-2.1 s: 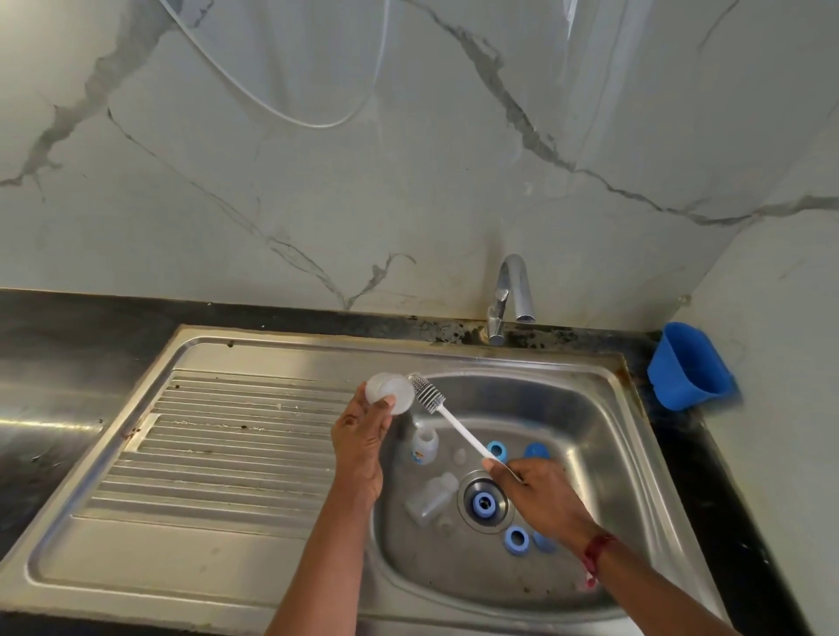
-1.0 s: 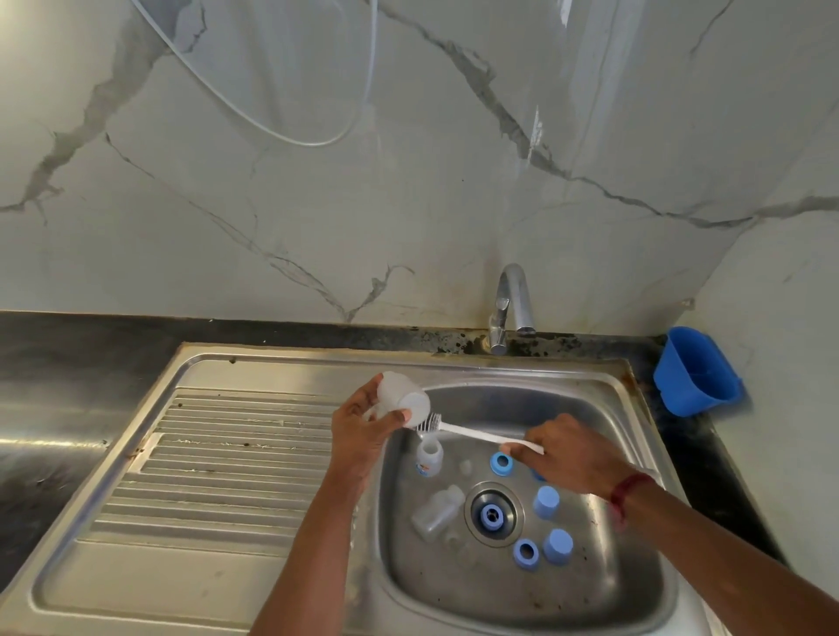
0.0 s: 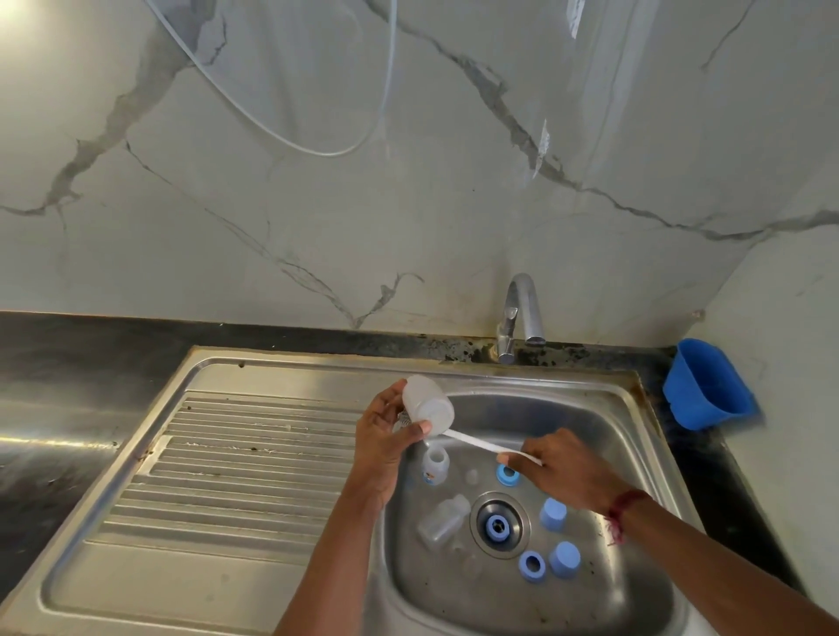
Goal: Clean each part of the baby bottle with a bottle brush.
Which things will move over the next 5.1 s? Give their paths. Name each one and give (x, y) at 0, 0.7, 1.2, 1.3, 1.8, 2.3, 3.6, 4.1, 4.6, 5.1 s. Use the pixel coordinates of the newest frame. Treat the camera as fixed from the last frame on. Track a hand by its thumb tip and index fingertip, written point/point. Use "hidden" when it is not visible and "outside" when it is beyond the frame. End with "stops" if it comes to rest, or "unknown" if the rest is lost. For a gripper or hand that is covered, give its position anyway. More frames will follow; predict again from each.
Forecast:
white bottle brush: (506, 451) (504, 456) (513, 440) (511, 434) (512, 455) (517, 453) (533, 490) (530, 488) (505, 487) (501, 505)
clear baby bottle: (427, 404) (418, 402) (422, 423) (426, 427) (408, 440) (407, 435) (417, 453) (447, 486) (447, 525) (442, 547)
left hand: (433, 430)/(409, 388) (433, 429)/(386, 383) (446, 466)/(375, 374) (449, 469)/(382, 375) (436, 483)/(367, 387) (435, 472)/(358, 386) (444, 482)/(357, 407) (476, 522)/(416, 434) (443, 504)/(446, 507) (439, 522)/(445, 543)
right hand: (505, 452)/(537, 478) (503, 457)/(539, 488) (504, 440)/(552, 450) (500, 435)/(538, 441) (506, 455)/(553, 463) (513, 454)/(558, 471) (538, 496)/(589, 532) (535, 491)/(580, 524) (512, 497)/(533, 536) (506, 509)/(540, 550)

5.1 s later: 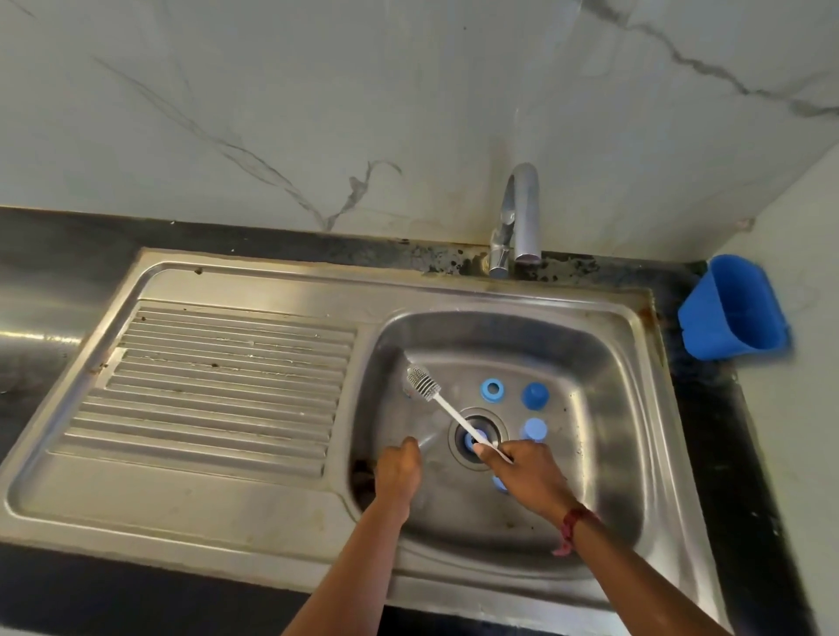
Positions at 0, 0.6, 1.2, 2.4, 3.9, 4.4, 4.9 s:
white bottle brush: (475, 434) (487, 427) (498, 419) (458, 437) (471, 414) (488, 410) (480, 444)
clear baby bottle: (412, 473) (411, 491) stops
clear bottle nipple: hidden hidden hidden (348, 397) (365, 379) (372, 366) (362, 371)
left hand: (410, 443)/(417, 462) (459, 467)/(462, 457) (465, 457)/(462, 451) (343, 380)/(353, 397) (355, 370)/(361, 378) (379, 353)/(387, 357) (372, 361)/(382, 350)
right hand: (478, 439)/(510, 478) (491, 435)/(522, 469) (500, 429)/(536, 459) (479, 450)/(509, 466) (474, 421)/(511, 439) (493, 419)/(510, 419) (471, 425)/(484, 474)

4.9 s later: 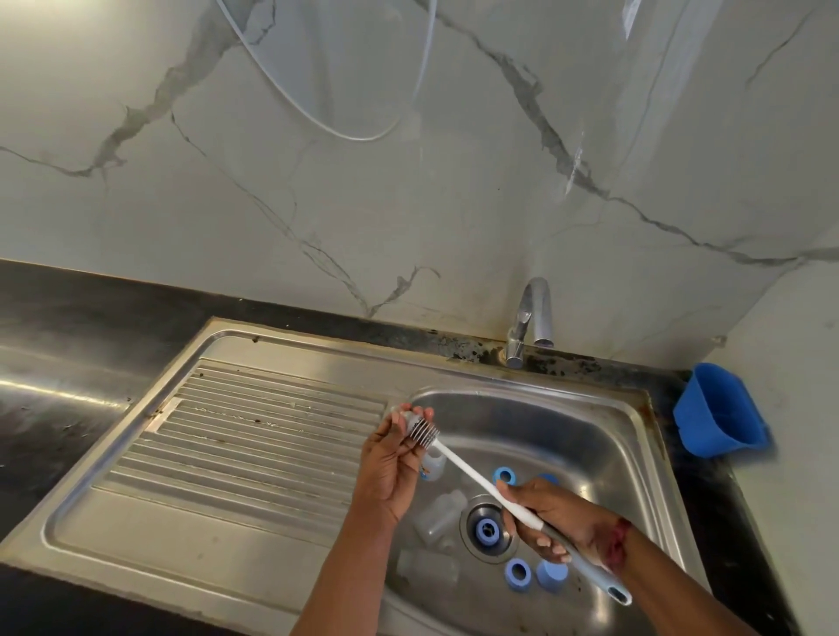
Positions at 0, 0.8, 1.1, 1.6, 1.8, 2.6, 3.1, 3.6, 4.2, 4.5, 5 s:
white bottle brush: (503, 500) (495, 470) (486, 474) (491, 470) (494, 467) (497, 472) (494, 476) (489, 470) (492, 467) (491, 477) (495, 464)
clear bottle nipple: (408, 421) (368, 421) (399, 434) (425, 430) (423, 439) (422, 430) (412, 428) (425, 433) (453, 431) (412, 409) (422, 407)
left hand: (416, 413)/(420, 409) (364, 407)/(369, 409) (397, 418)/(405, 426) (418, 421)/(429, 425) (416, 420)/(413, 426) (441, 431)/(436, 426) (420, 431)/(415, 435) (417, 434)/(422, 435) (438, 429)/(457, 439) (410, 414)/(422, 420) (429, 412)/(434, 415)
right hand: (495, 479)/(506, 531) (499, 480)/(543, 513) (494, 485)/(528, 522) (496, 478)/(530, 515) (497, 474)/(535, 511) (503, 480)/(533, 514) (499, 486)/(534, 521) (493, 475)/(526, 515) (493, 470)/(525, 513) (496, 484)/(524, 524) (497, 471)/(527, 514)

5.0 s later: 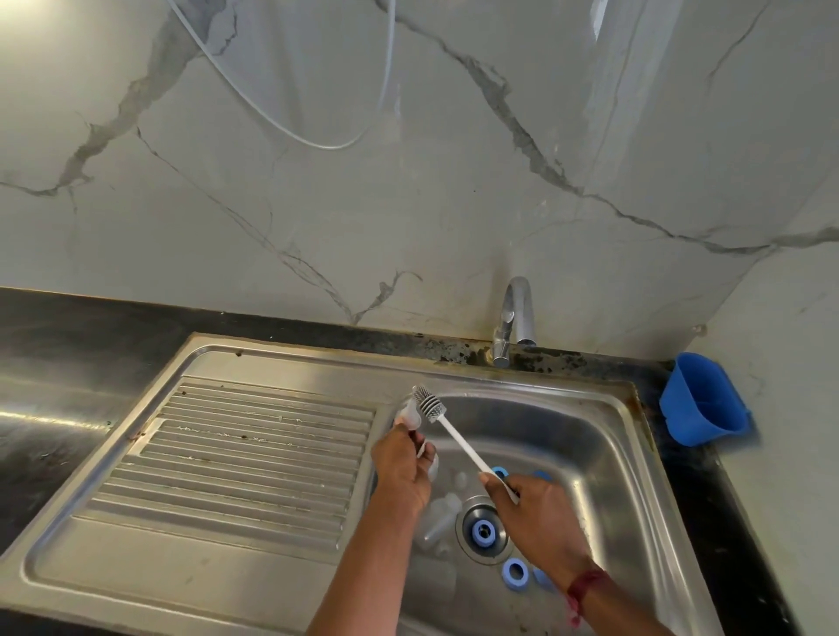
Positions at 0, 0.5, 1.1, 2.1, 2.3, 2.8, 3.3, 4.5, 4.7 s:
white bottle brush: (484, 468) (479, 454) (492, 453) (499, 535) (512, 528) (503, 488) (504, 496) (510, 480) (509, 477)
clear bottle nipple: (409, 414) (426, 416) (433, 416) (437, 485) (462, 520) (483, 534) hidden hidden hidden
periwinkle blue screw ring: (515, 572) (515, 572) (515, 572) (515, 572) (515, 572) (515, 572) (515, 572) (522, 567) (512, 541)
left hand: (416, 418)/(421, 421) (428, 422)/(434, 427) (431, 421)/(438, 426) (431, 490)/(436, 488) (452, 522)/(456, 524) (488, 547)/(471, 544) (477, 581)/(472, 568) (524, 568)/(518, 552) (523, 548)/(511, 534)
right hand: (486, 475)/(518, 516) (480, 458)/(510, 503) (489, 460)/(511, 496) (499, 542)/(524, 587) (517, 537)/(543, 587) (506, 491)/(535, 527) (507, 503)/(539, 533) (512, 486)/(544, 512) (511, 482)/(542, 508)

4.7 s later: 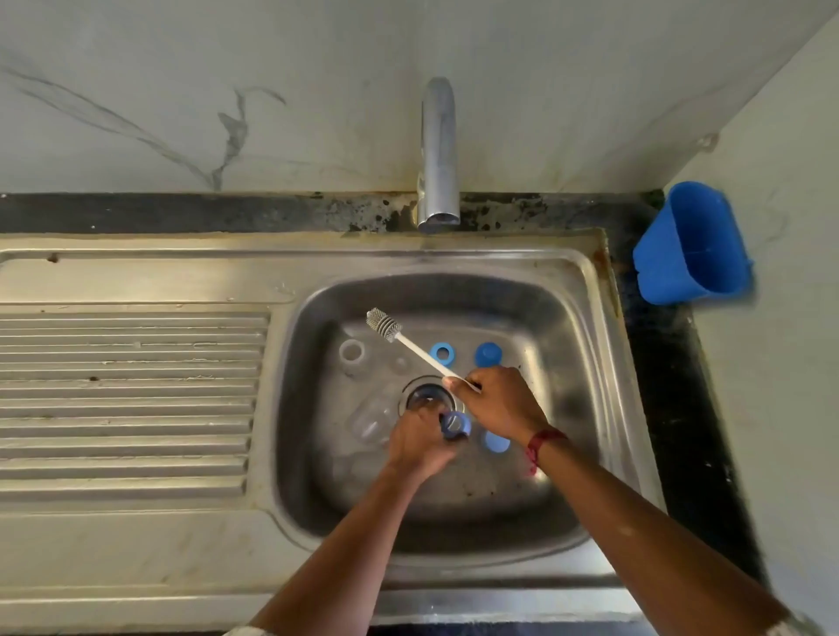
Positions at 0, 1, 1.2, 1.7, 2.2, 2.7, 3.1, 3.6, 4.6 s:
white bottle brush: (446, 372) (426, 403) (424, 402) (412, 409) (400, 425) (407, 405) (407, 416) (403, 415) (425, 395)
periwinkle blue screw ring: (455, 425) (274, 394) (272, 386) (265, 381) (249, 387) (250, 377) (260, 370) (257, 373) (305, 378)
left hand: (465, 435)/(453, 421) (261, 380)/(281, 394) (255, 370)/(280, 383) (253, 373)/(266, 379) (227, 396)/(250, 379) (235, 386)/(222, 358) (248, 380)/(236, 357) (251, 384)/(227, 362) (293, 391)/(297, 366)
right hand: (448, 377)/(484, 403) (422, 412)/(455, 407) (419, 410)/(454, 404) (396, 411)/(440, 415) (386, 432)/(440, 438) (394, 407)/(460, 423) (400, 418)/(465, 438) (404, 418)/(463, 440) (422, 398)/(484, 422)

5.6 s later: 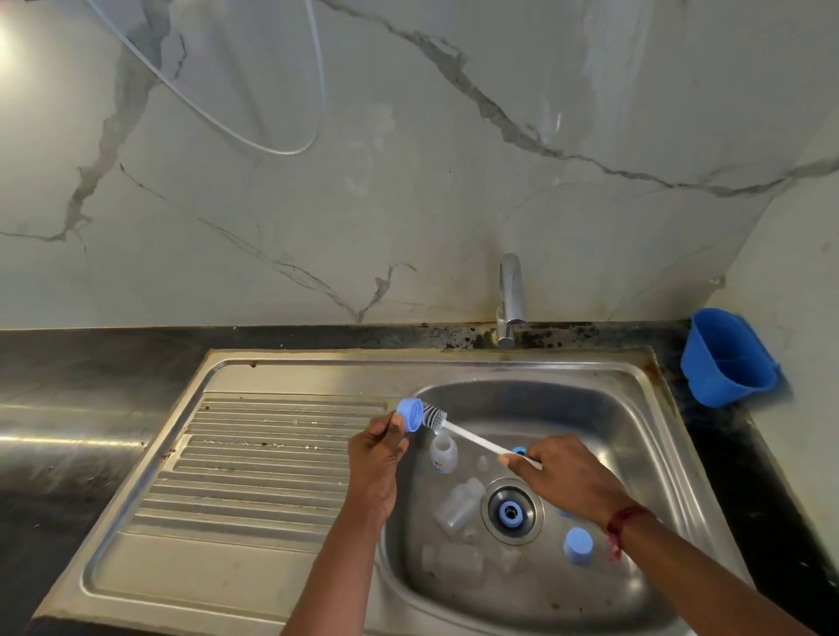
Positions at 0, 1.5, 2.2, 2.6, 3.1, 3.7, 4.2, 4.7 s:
white bottle brush: (506, 454) (510, 458) (498, 450) (493, 442) (489, 456) (481, 469) (522, 449) (547, 440)
periwinkle blue screw ring: (410, 414) (399, 409) (399, 406) (418, 422) (437, 442) (425, 453) (533, 512) (533, 512)
left hand: (403, 416)/(407, 421) (395, 403)/(396, 410) (392, 397)/(409, 409) (422, 417)/(427, 427) (447, 453)/(445, 453) (426, 447)/(412, 450) (414, 472)/(424, 475) (502, 509)/(510, 514)
right hand: (503, 451)/(550, 481) (503, 455)/(543, 479) (499, 454)/(543, 482) (492, 445)/(536, 474) (489, 456)/(534, 486) (486, 473)/(531, 512) (528, 457)/(547, 503) (550, 444)/(567, 483)

